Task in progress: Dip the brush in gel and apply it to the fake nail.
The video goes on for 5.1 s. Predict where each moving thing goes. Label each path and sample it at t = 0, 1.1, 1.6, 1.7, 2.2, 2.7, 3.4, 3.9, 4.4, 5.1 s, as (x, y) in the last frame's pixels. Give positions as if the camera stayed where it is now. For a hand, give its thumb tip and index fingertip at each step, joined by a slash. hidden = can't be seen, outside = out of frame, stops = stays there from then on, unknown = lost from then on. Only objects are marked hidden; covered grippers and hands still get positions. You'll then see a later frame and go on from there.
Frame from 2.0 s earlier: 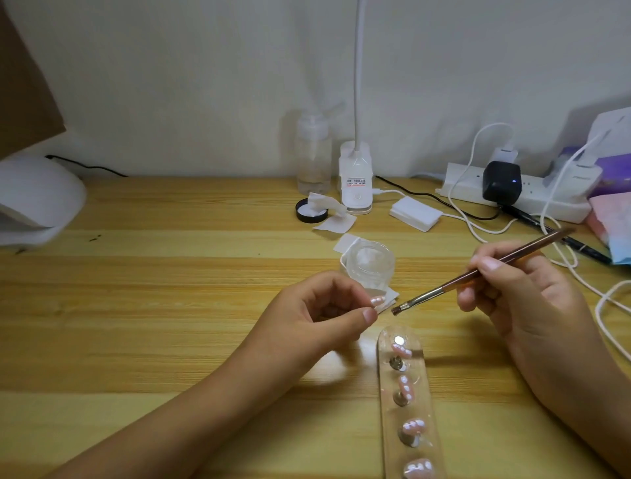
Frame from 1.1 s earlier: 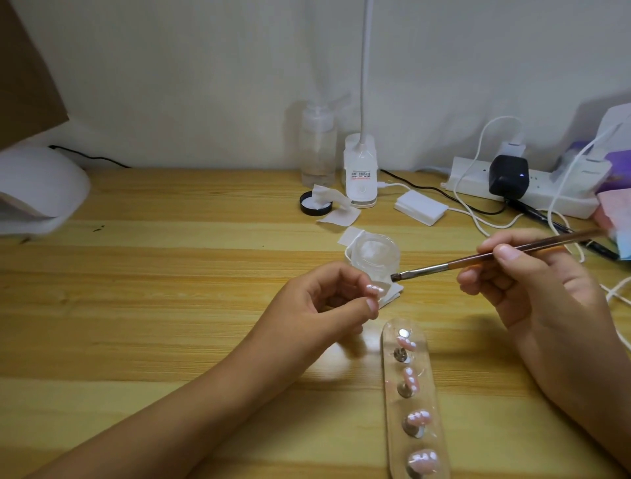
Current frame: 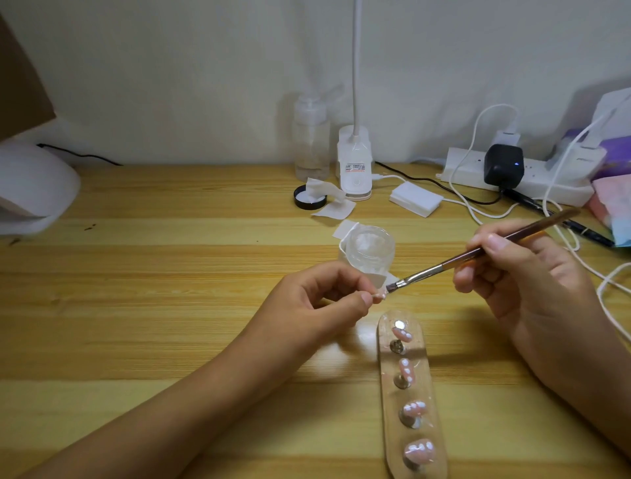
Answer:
brown-handled nail brush: (481, 251) (479, 249) (487, 242) (492, 243) (481, 247) (473, 250) (487, 237) (485, 239) (490, 237) (528, 188)
pink fake nail on metal stand: (380, 295) (383, 298) (381, 287) (377, 281) (379, 284) (379, 284) (380, 284) (413, 312) (402, 314) (402, 314)
pink fake nail on metal stand: (400, 338) (400, 338) (400, 338) (400, 338) (400, 338) (400, 338) (400, 338) (400, 338) (401, 337) (331, 235)
left hand: (375, 300)/(383, 303) (376, 301)/(382, 302) (374, 292)/(383, 286) (368, 290)/(382, 282) (371, 294)/(382, 289) (375, 292)/(385, 290) (386, 303)/(385, 291) (406, 316)/(413, 317) (399, 352)/(403, 334) (348, 253)/(344, 242)
right hand: (484, 241)/(482, 245) (485, 239)/(476, 241) (487, 232)/(485, 237) (495, 235)/(491, 240) (479, 234)/(477, 239) (470, 239)/(468, 244) (492, 227)/(480, 232) (486, 226)/(479, 229) (490, 224)/(480, 229) (502, 164)/(468, 192)

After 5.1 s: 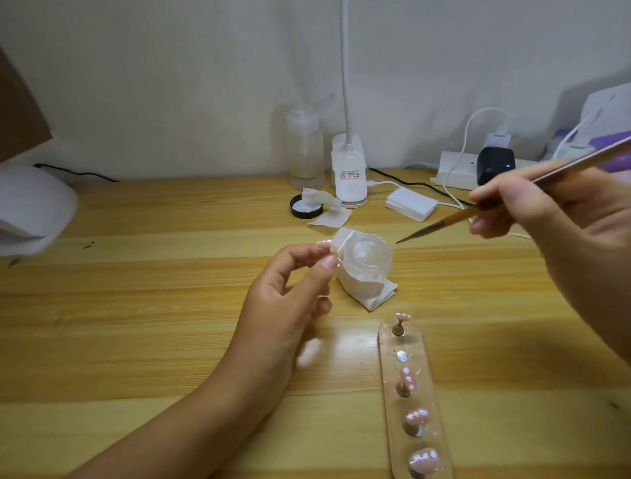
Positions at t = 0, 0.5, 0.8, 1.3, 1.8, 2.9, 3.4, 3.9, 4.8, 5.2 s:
brown-handled nail brush: (518, 192) (391, 213) (469, 214) (506, 215) (500, 231) (487, 267) (490, 271) (507, 247) (498, 252) (493, 258)
pink fake nail on metal stand: (326, 246) (325, 250) (328, 251) (326, 251) (327, 251) (377, 297) (375, 300) (378, 298) (384, 303) (383, 309)
left hand: (344, 263)/(340, 252) (343, 257)/(346, 260) (343, 261)/(344, 264) (341, 262)/(344, 265) (343, 260)/(342, 264) (374, 308)/(374, 302) (374, 309)/(377, 307) (377, 310)/(377, 300) (381, 318)/(379, 312) (381, 318)/(382, 311)
right hand: (491, 169)/(460, 197) (372, 221)/(369, 230) (455, 209)/(439, 214) (503, 209)/(478, 204) (490, 237)/(465, 228) (495, 262)/(477, 267) (490, 265)/(471, 268) (498, 248)/(484, 239) (501, 250)/(479, 247) (500, 252)/(478, 252)

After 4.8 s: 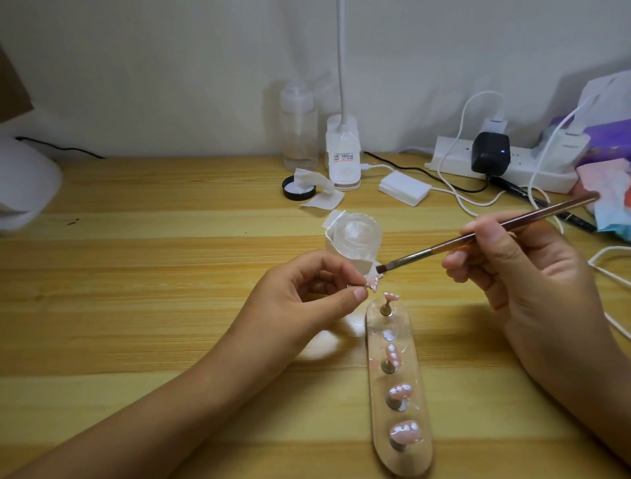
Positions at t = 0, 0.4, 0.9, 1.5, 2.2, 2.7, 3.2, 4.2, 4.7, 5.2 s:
brown-handled nail brush: (488, 232) (482, 237) (470, 242) (490, 228) (492, 244) (495, 242) (497, 234) (498, 225) (483, 229) (474, 174)
pink fake nail on metal stand: (373, 282) (372, 287) (372, 288) (372, 281) (371, 278) (353, 267) (392, 321) stops
pink fake nail on metal stand: (391, 359) (391, 359) (391, 359) (391, 359) (391, 359) (391, 359) (391, 359) (361, 280) (303, 219) (326, 227)
left hand: (369, 297)/(367, 291) (369, 297)/(370, 289) (371, 298)/(369, 289) (370, 295)/(372, 286) (369, 298)/(372, 288) (362, 285)/(367, 271) (397, 334)/(391, 326) (368, 308)/(373, 299) (323, 227)/(323, 222) (330, 235)/(337, 231)
right hand: (491, 229)/(469, 228) (489, 231)/(467, 232) (478, 237)/(459, 239) (484, 217)/(475, 221) (485, 251)/(475, 247) (486, 244)/(476, 241) (493, 236)/(482, 229) (513, 220)/(473, 221) (504, 227)/(472, 215) (466, 171)/(442, 184)

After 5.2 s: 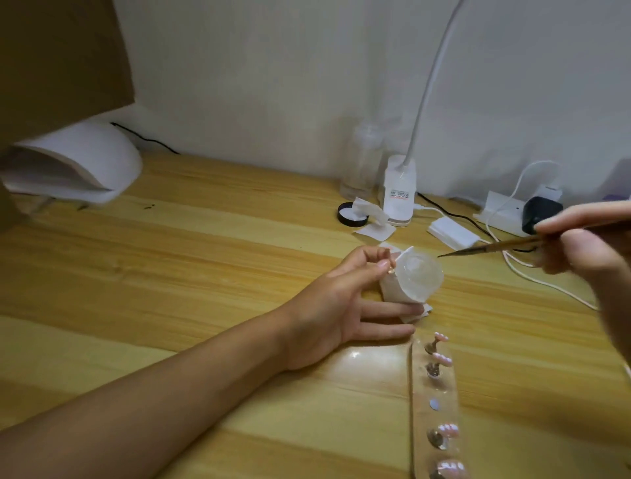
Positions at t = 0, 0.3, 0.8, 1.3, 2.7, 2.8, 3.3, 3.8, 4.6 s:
brown-handled nail brush: (540, 240) (468, 259) (516, 275) (557, 289) (544, 313) (546, 305) (537, 308) (549, 312) (551, 287)
pink fake nail on metal stand: (391, 261) (393, 267) (385, 256) (402, 273) (427, 300) (428, 302) (428, 302) (429, 303) (424, 297)
left hand: (394, 268)/(401, 267) (395, 270)/(404, 269) (392, 271)/(405, 267) (403, 287)/(411, 288) (424, 313)/(427, 305) (428, 315)/(432, 306) (423, 316)/(433, 308) (432, 318)/(429, 308) (421, 309)/(432, 302)
right hand: (532, 236)/(507, 243) (461, 267)/(442, 258) unknown

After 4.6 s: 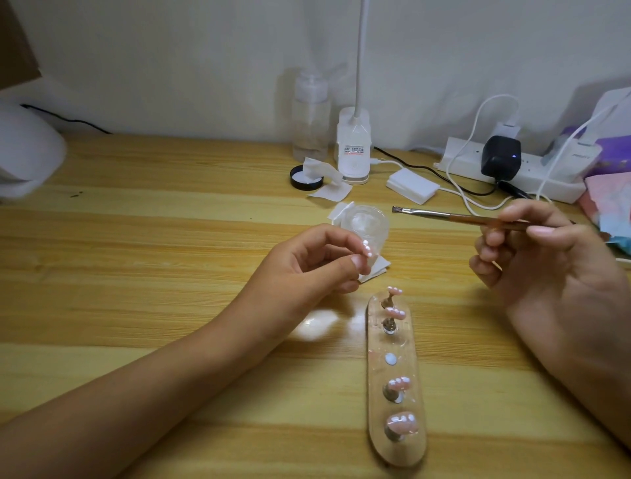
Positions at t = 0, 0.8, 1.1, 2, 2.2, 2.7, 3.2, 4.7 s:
brown-handled nail brush: (501, 223) (475, 235) (466, 240) (490, 229) (482, 236) (489, 234) (499, 226) (508, 221)
pink fake nail on metal stand: (367, 250) (376, 262) (374, 265) (378, 259) (374, 259) (372, 256) (360, 248) (401, 348)
pink fake nail on metal stand: (397, 387) (397, 387) (397, 387) (397, 387) (397, 387) (397, 387) (397, 387) (360, 255)
left hand: (368, 263)/(375, 255) (367, 269)/(371, 265) (369, 269)/(375, 266) (369, 274)/(371, 270) (371, 273)/(367, 271) (370, 274)/(372, 269) (372, 268)/(359, 255) (361, 274)/(382, 262)
right hand: (519, 235)/(504, 222) (503, 221)/(483, 225) (491, 229)/(475, 231) (509, 212)/(498, 214) (501, 221)/(490, 226) (512, 222)/(505, 224) (516, 214)/(505, 217) (530, 209)/(510, 207)

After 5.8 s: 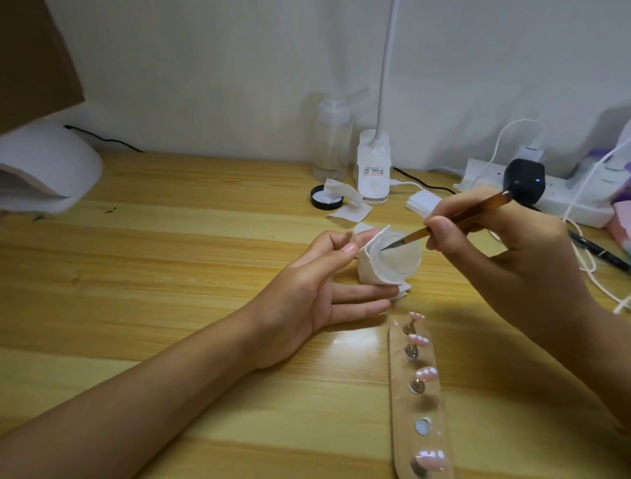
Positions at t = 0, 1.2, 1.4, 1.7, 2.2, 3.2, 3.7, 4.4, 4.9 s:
brown-handled nail brush: (449, 222) (550, 251) (534, 257) (531, 266) (517, 281) (511, 286) (525, 270) (505, 281) (518, 274)
pink fake nail on metal stand: (353, 240) (336, 238) (373, 265) (395, 291) (396, 297) (394, 296) (388, 288) (395, 303) (402, 304)
left hand: (361, 248)/(369, 257) (351, 247)/(343, 248) (381, 290)/(377, 281) (391, 306)/(398, 300) (389, 309)/(396, 304) (383, 302)/(398, 304) (383, 296)/(388, 296) (388, 302)/(395, 304) (392, 305)/(397, 306)
right hand: (436, 220)/(427, 215) (570, 236)/(549, 236) (556, 237)/(536, 254) (545, 259)/(538, 260) (525, 278)/(517, 274) (530, 272)/(513, 277) (537, 271)/(526, 268) (516, 278)/(504, 280) (528, 267)/(519, 274)

